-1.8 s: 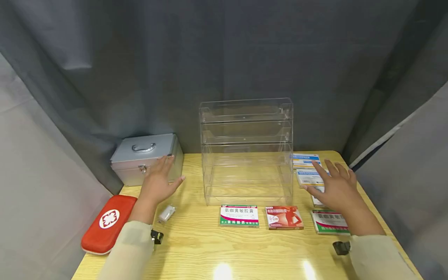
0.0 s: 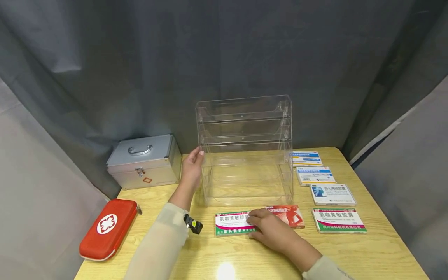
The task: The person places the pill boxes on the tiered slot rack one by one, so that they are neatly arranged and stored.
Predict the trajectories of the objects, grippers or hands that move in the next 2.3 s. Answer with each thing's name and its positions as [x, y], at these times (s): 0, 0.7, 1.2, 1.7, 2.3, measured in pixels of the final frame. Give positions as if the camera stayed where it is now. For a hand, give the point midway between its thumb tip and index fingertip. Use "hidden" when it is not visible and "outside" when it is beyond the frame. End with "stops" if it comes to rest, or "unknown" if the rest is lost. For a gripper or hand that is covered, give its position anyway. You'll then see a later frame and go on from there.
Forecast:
white, green and magenta pill box: [234, 222] [231, 225] [232, 228] [240, 219] [252, 141]
right hand: [253, 224] [249, 221] [250, 221] [259, 210] [275, 135]

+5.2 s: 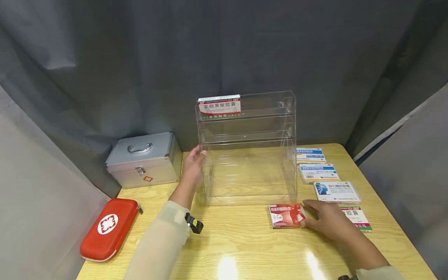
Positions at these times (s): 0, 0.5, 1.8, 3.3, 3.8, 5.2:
red pill box: [288, 216] [284, 222] [263, 223] [268, 90] [269, 102] [266, 101]
right hand: [305, 210] [298, 218] [279, 212] [289, 81] [288, 90] [316, 137]

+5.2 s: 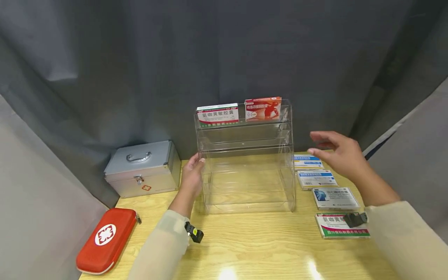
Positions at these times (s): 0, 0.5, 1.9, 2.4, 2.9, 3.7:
white, green and magenta pill box: [341, 226] [341, 226] [320, 228] [318, 231] [308, 220] [253, 130]
right hand: [313, 143] [354, 209] [339, 225] [337, 224] [328, 205] [280, 124]

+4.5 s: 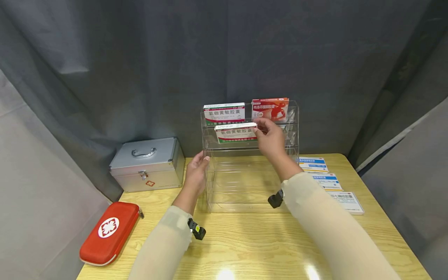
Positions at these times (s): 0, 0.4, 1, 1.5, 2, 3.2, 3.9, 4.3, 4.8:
white, green and magenta pill box: [237, 133] [228, 135] stops
white pill box with blue head picture: [345, 202] [345, 202] [345, 202] [345, 202] [345, 202] [336, 207] [332, 203] [338, 178] [308, 121]
right hand: [259, 125] [252, 129] [250, 130] [272, 131] [340, 177] [351, 208] [351, 196] [361, 173] [336, 116]

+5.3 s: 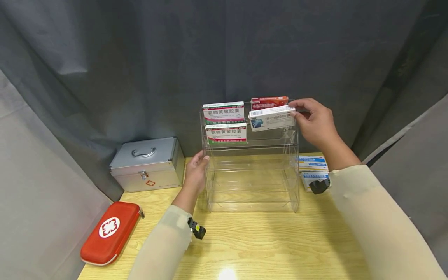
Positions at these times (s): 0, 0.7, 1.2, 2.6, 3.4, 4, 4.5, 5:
white pill box with blue head picture: [272, 118] [269, 131] stops
white, blue and yellow pill box: [314, 180] [314, 180] [314, 180] [320, 183] [325, 202] [330, 198] [337, 183] [322, 144]
right hand: [296, 111] [289, 124] [289, 128] [332, 177] [335, 197] [345, 191] [356, 181] [345, 146]

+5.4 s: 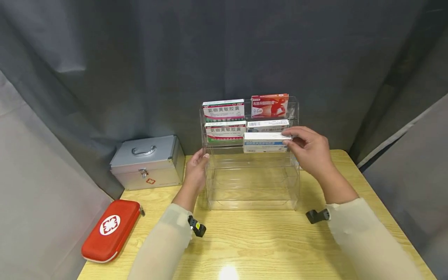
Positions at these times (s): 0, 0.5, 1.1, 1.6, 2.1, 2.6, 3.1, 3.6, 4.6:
white, blue and yellow pill box: [267, 142] [237, 151] [227, 153] stops
white, blue and yellow pill box: [313, 162] [313, 162] [313, 162] [313, 162] [313, 162] [311, 161] [313, 168] [321, 189] [326, 193]
right hand: [288, 137] [257, 146] [248, 146] [248, 147] [315, 148] [323, 159] [321, 172] [334, 194] [341, 192]

